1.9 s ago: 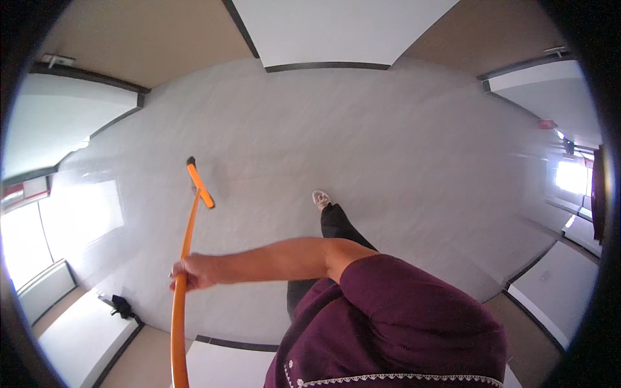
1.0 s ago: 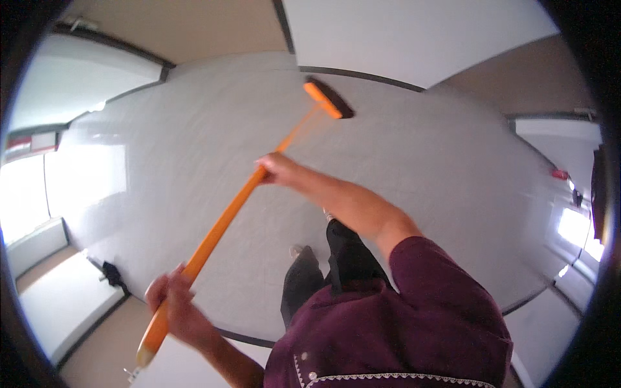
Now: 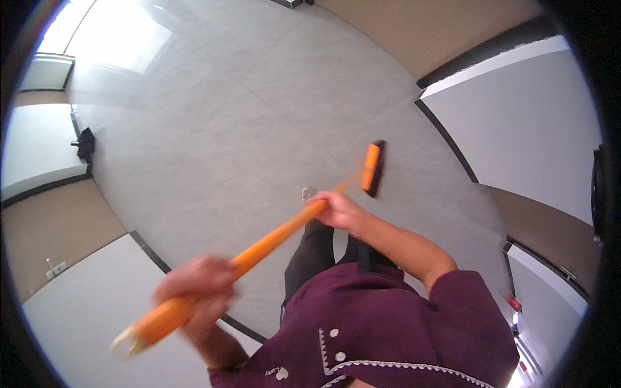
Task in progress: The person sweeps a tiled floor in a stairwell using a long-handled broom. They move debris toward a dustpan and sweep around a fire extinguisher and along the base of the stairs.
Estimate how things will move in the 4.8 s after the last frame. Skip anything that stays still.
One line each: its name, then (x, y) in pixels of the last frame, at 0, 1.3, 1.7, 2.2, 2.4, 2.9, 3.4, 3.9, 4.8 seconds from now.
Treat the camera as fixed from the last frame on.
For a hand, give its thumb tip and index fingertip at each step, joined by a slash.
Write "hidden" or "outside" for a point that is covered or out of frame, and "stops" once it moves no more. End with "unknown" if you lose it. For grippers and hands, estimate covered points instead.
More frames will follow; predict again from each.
orange long-handled broom: (301, 219) (282, 2) outside outside outside outside outside outside outside
left hand: (222, 298)/(215, 280) outside unknown
right hand: (316, 195)/(313, 197) (273, 43)/(270, 45) (240, 25)/(238, 29) (299, 24)/(298, 26) outside outside (237, 18)/(239, 21) (170, 18)/(171, 21) outside

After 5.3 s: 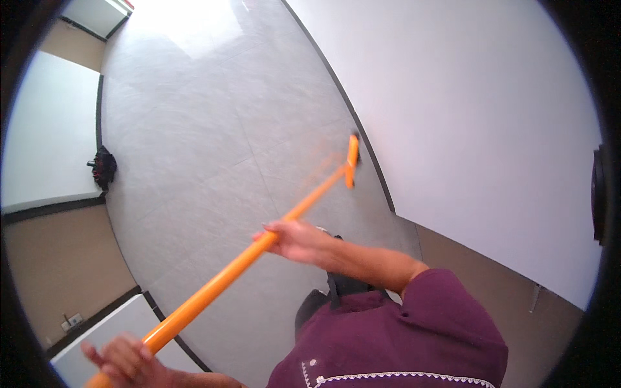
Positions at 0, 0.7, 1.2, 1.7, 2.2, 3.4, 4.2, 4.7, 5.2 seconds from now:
orange long-handled broom: (260, 246) (260, 141) (196, 322) outside (358, 384) (274, 340) (189, 360) (238, 367) (192, 318)
left hand: (115, 367)/(108, 353) (193, 226)/(178, 217) outside outside (360, 366)/(352, 368) (284, 315)/(277, 319) (201, 306)/(199, 304) (254, 350)/(248, 353) (223, 293)/(216, 294)
right hand: (268, 223)/(264, 226) (269, 123)/(267, 127) (192, 330)/(198, 343) outside outside (245, 384)/(230, 371) outside (197, 368)/(198, 365) (146, 334)/(142, 333)

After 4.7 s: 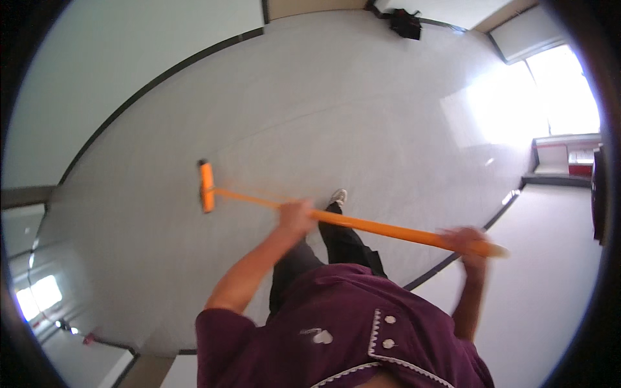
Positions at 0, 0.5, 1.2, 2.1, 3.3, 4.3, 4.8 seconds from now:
orange long-handled broom: (328, 217) (398, 169) (396, 137) (431, 52) (464, 45) outside outside
left hand: (312, 219)/(306, 211) (368, 181)/(366, 173) (364, 153)/(363, 141) (415, 70)/(414, 67) (450, 51)/(449, 50) (373, 0)/outside (384, 9)/(385, 8)
right hand: (469, 243)/(468, 243) (498, 202)/(499, 198) (513, 167)/(513, 171) unknown

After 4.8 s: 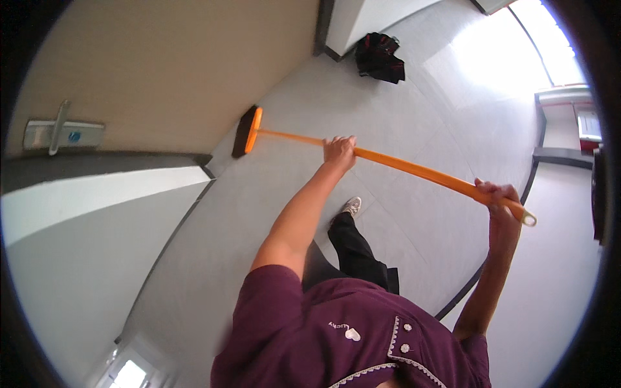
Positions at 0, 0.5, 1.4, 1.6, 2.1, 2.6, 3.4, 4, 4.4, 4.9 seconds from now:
orange long-handled broom: (369, 155) (491, 231) (490, 212) (461, 177) (491, 140) (526, 161) (534, 193) (517, 221) (398, 261) (503, 171)
left hand: (351, 150)/(352, 147) (473, 225)/(477, 221) (469, 206)/(473, 202) (428, 176)/(431, 170) (462, 150)/(463, 149) (503, 166)/(505, 164) (541, 227)/(547, 226) (529, 228)/(526, 228) (481, 257)/(480, 255) (552, 155)/(554, 154)

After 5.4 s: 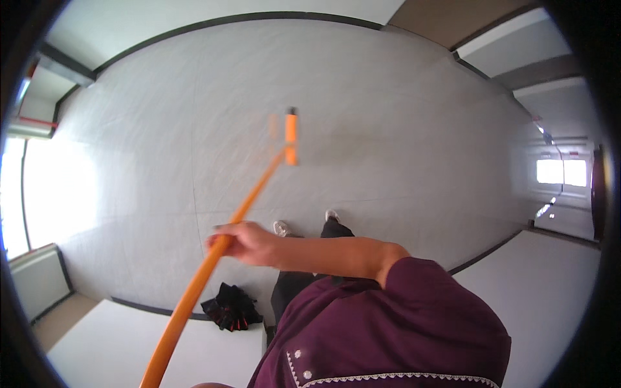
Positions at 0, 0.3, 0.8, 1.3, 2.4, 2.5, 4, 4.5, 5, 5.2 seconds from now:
orange long-handled broom: (217, 252) (354, 199) (253, 136) (316, 123) (190, 91) (197, 93) (321, 14) outside outside outside
right hand: (220, 225)/(217, 230) (365, 184)/(362, 185) (243, 146)/(241, 148) (307, 127)/(304, 131) (208, 117)/(209, 122) (218, 113)/(219, 119) (329, 32)/(327, 35) (237, 15)/(238, 14) outside (317, 10)/(317, 12)

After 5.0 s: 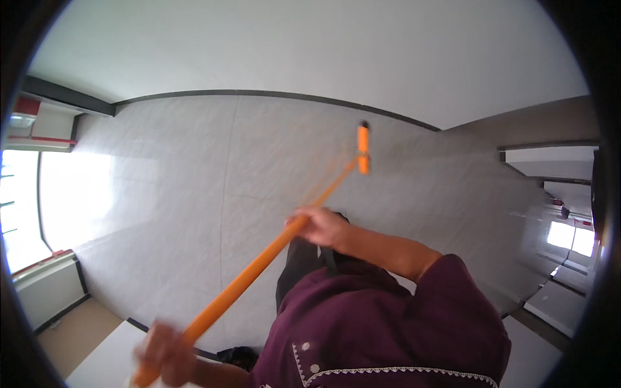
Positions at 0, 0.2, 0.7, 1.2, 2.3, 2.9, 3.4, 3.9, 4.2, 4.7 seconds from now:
orange long-handled broom: (287, 235) (354, 192) (233, 116) (148, 167) (135, 290) (144, 311) (140, 265) (137, 153) (79, 165) (61, 201)
left hand: (163, 358)/(163, 361) (299, 213)/(299, 201) (117, 124)/(118, 127) unknown
right hand: (295, 211)/(293, 213) (371, 179)/(371, 180) (251, 132)/(252, 132) (167, 181)/(167, 188) (154, 274)/(156, 276) (173, 297)/(174, 296) (175, 232)/(179, 231) (188, 139)/(188, 140) (110, 170)/(109, 171) (88, 196)/(90, 197)

